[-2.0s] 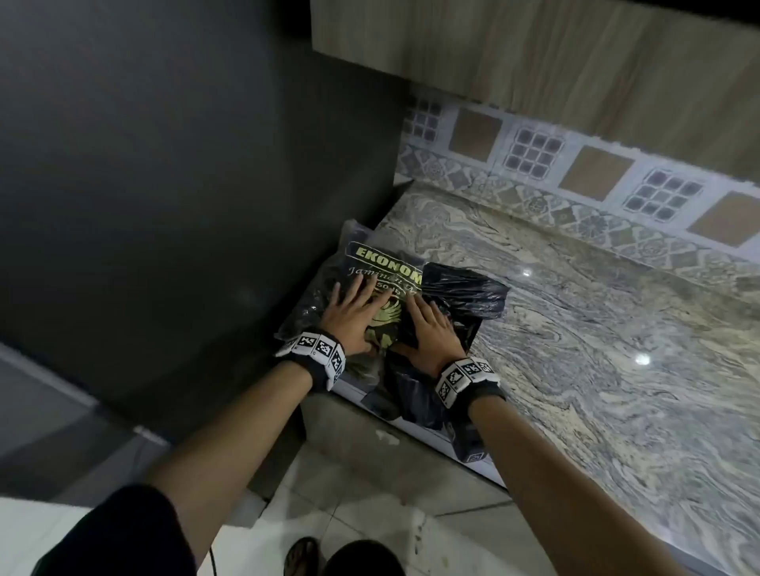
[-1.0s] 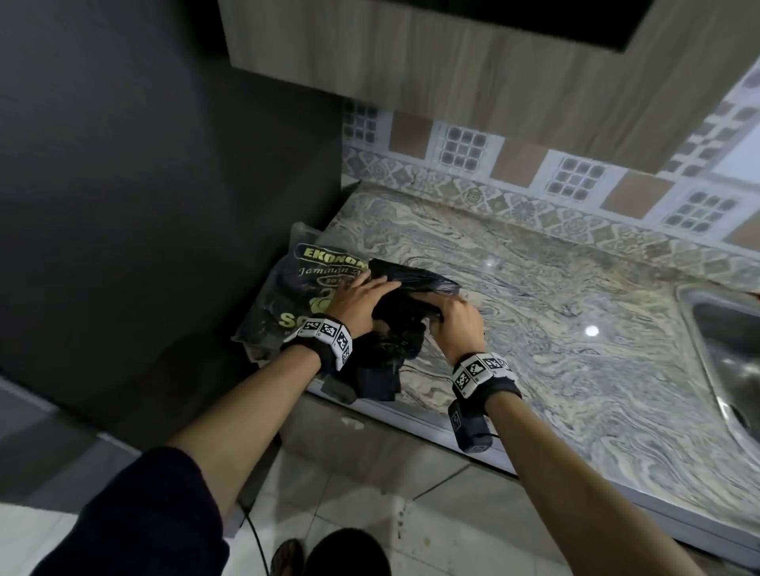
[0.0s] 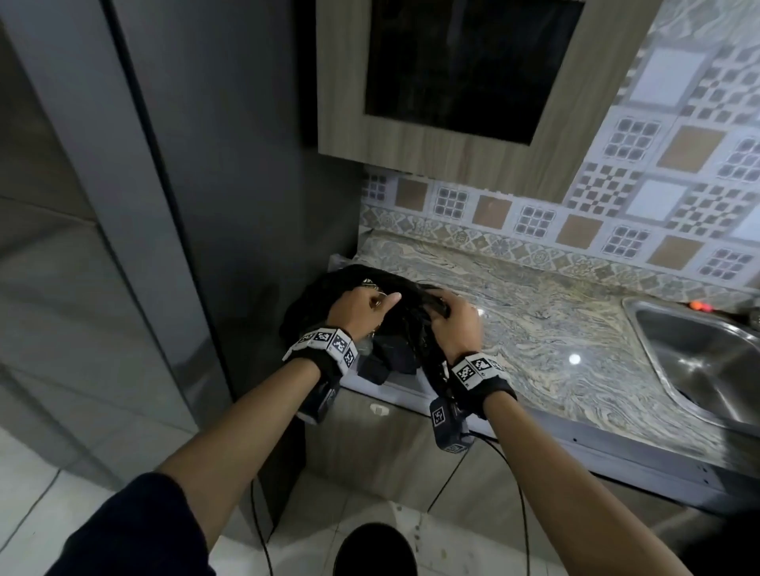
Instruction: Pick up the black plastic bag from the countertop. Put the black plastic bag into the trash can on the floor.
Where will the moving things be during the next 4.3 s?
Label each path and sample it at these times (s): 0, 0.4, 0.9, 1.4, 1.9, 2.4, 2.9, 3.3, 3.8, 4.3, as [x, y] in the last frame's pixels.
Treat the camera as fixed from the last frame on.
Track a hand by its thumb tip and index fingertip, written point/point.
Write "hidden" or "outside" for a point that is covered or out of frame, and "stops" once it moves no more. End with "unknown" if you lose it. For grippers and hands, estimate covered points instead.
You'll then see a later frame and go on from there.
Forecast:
black plastic bag: [386, 311] [402, 338] [486, 437] [442, 460] [379, 511] outside outside outside outside outside
left hand: [400, 294]/[384, 315] [398, 319]/[386, 270] [455, 381]/[469, 349] [433, 451]/[426, 388] [365, 538]/[366, 465] outside/[353, 558] outside outside/[350, 569] outside/[362, 556] [370, 559]/[372, 557]
right hand: [433, 311]/[424, 291] [409, 333]/[415, 320] [504, 376]/[499, 335] [483, 425]/[460, 385] [386, 516]/[408, 468] outside/[389, 566] outside outside/[382, 565] outside/[392, 575] outside/[394, 544]

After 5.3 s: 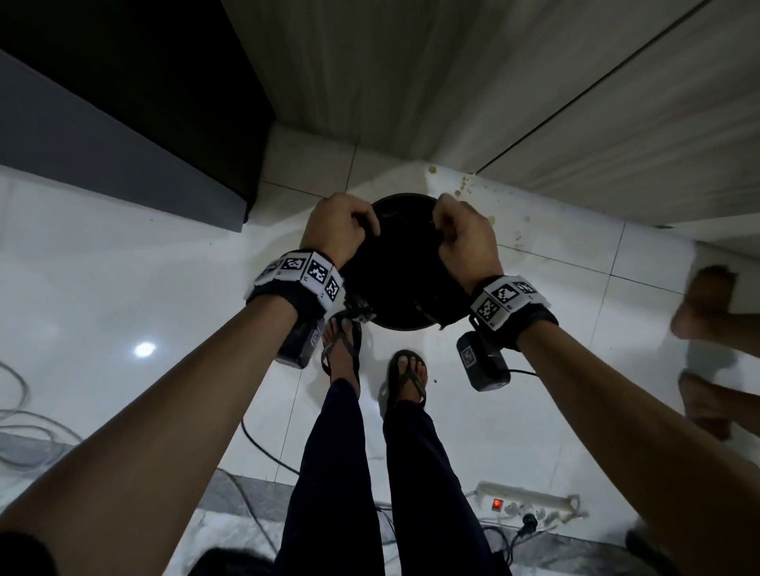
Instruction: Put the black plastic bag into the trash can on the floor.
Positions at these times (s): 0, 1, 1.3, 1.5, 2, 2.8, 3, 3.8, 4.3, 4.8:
black plastic bag: [401, 243] [408, 222] [419, 204] [415, 205] [407, 228] [398, 222] [403, 232] [404, 234] [399, 227] [401, 229]
round black trash can: [404, 261] [404, 261] [404, 261] [404, 261] [406, 264] [398, 225] [403, 233] [401, 235] [398, 224] [396, 226]
left hand: [348, 228]/[379, 234] [372, 240]/[359, 211] [398, 202]/[388, 170] [411, 163]/[400, 178] [368, 232]/[387, 187] [360, 248]/[324, 202] [364, 258]/[331, 223] [400, 168]/[408, 159] [355, 175]/[362, 166] [386, 161]/[402, 151]
right hand: [453, 247]/[436, 231] [435, 229]/[458, 211] [450, 201]/[451, 181] [433, 183]/[429, 180] [441, 226]/[439, 185] [436, 229]/[474, 195] [438, 245]/[475, 215] [441, 184]/[436, 162] [449, 206]/[455, 173] [461, 192]/[458, 170]

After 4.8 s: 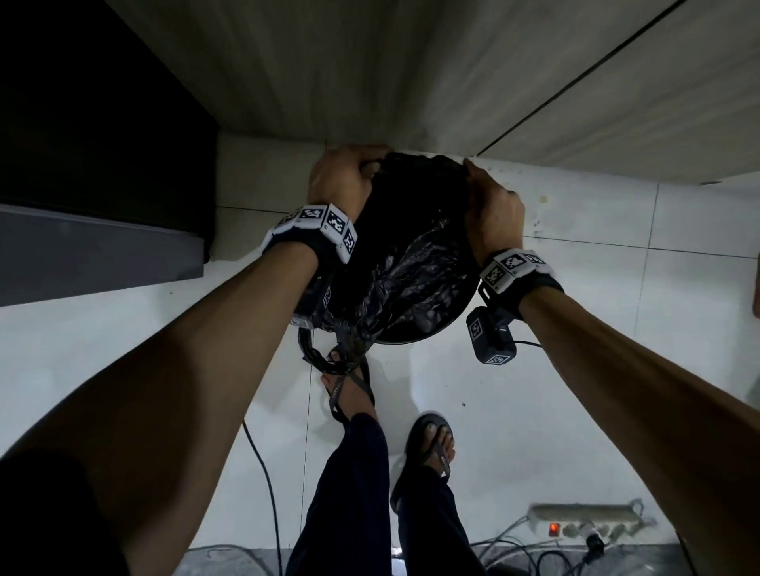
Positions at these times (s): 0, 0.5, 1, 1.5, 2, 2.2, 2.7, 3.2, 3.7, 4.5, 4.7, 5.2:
black plastic bag: [401, 252] [383, 255] [376, 253] [387, 251] [389, 249] [398, 248] [392, 257] [382, 254] [385, 271] [382, 273] [389, 275] [399, 280]
round black trash can: [394, 252] [387, 255] [376, 250] [387, 248] [389, 249] [398, 247] [392, 257] [382, 254] [385, 272] [383, 272] [389, 274] [399, 279]
left hand: [367, 167]/[387, 149] [346, 171]/[353, 156] [313, 202]/[315, 186] [349, 159]/[364, 142] [320, 197]/[324, 181] [340, 194]/[337, 156] [374, 172]/[378, 159] [331, 189]/[334, 186] [348, 227]/[342, 170] [349, 196]/[351, 198] [338, 212]/[339, 216] [383, 208]/[388, 172]
right hand: [475, 192]/[465, 162] [398, 187]/[399, 141] [430, 184]/[421, 164] [420, 169]/[414, 156] [451, 205]/[443, 170] [463, 187]/[450, 166] [459, 168]/[449, 152] [448, 216]/[441, 165] [446, 203]/[438, 201] [447, 227]/[433, 182] [448, 220]/[446, 191] [456, 224]/[450, 186]

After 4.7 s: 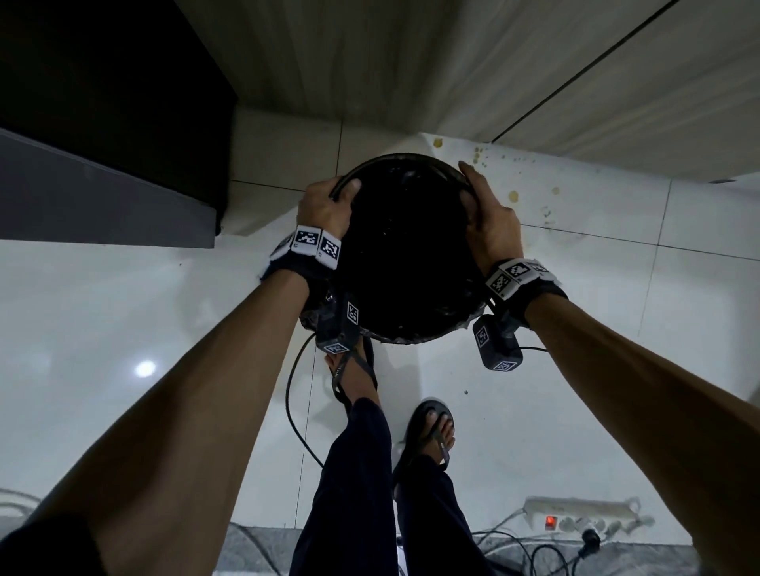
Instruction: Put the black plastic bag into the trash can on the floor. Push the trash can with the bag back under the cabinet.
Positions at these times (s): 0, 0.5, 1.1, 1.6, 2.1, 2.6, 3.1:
black plastic bag: [404, 247] [414, 251] [439, 242] [441, 243] [426, 236] [289, 130] [245, 133]
round black trash can: [404, 247] [414, 251] [439, 240] [441, 238] [426, 230] [287, 123] [242, 126]
left hand: [356, 180]/[357, 186] [403, 175]/[410, 140] [399, 153]/[403, 140] [380, 247]/[352, 183] [369, 272]/[322, 219] [228, 190]/[160, 118] [209, 177]/[127, 121]
right hand: [467, 192]/[465, 164] [475, 196]/[471, 158] [511, 210]/[515, 155] [511, 247]/[538, 198] [505, 261]/[527, 194] [383, 148]/[384, 68] [321, 136]/[339, 64]

